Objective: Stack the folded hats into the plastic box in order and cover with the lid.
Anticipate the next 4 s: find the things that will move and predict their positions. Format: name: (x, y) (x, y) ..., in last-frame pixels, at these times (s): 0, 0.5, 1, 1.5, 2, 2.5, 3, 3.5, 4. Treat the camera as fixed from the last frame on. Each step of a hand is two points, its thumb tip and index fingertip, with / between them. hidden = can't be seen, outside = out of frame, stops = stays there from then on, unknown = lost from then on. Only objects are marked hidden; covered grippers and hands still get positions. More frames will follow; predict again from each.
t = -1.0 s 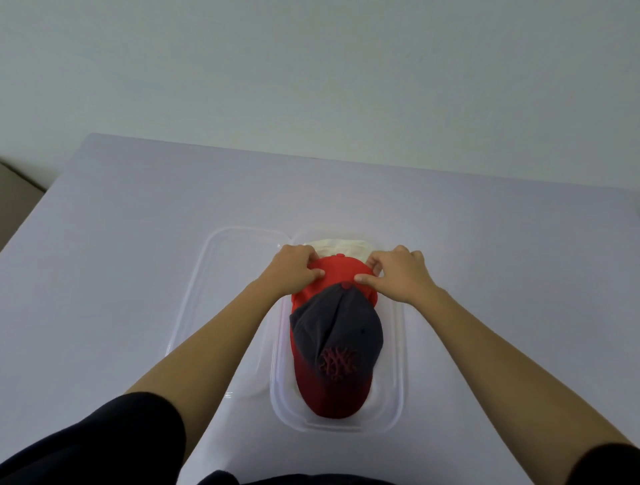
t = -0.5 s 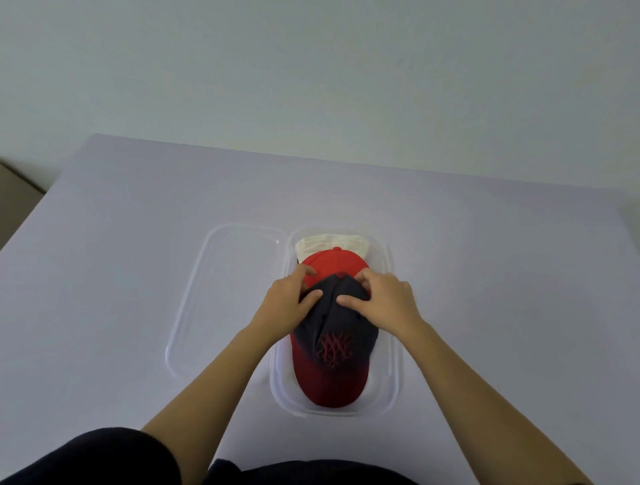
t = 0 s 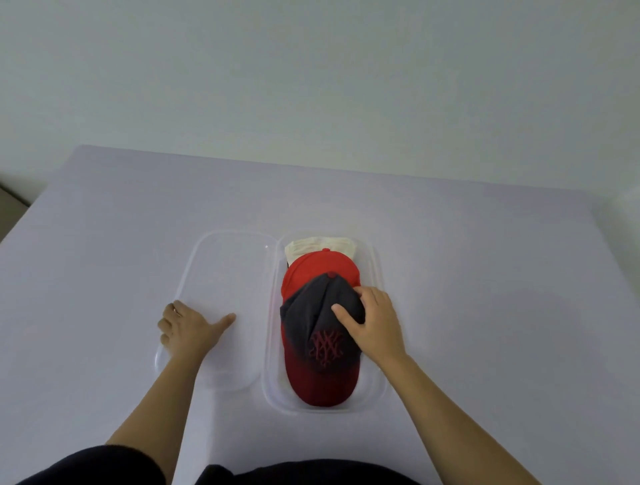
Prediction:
clear plastic lid: (218, 308) (223, 297) (204, 208) (323, 325) (326, 315) (326, 311) (323, 312) (346, 231) (351, 195)
clear plastic box with caps: (324, 324) (324, 324) (324, 324) (324, 324) (324, 324) (324, 324) (323, 322) (344, 245) (348, 212)
left hand: (233, 316)/(173, 307) (208, 298)/(163, 292) (158, 215)/(112, 164) (283, 297)/(260, 270) (286, 293)/(274, 267) (283, 295)/(274, 270) (284, 348)/(252, 327) (311, 256)/(296, 257) (320, 218)/(300, 218)
right hand: (334, 304)/(348, 291) (334, 305)/(352, 283) (324, 263)/(349, 236) (365, 308)/(382, 285) (365, 301)/(383, 279) (365, 301)/(383, 280) (356, 349)/(382, 332) (373, 266)/(394, 259) (376, 226)/(396, 223)

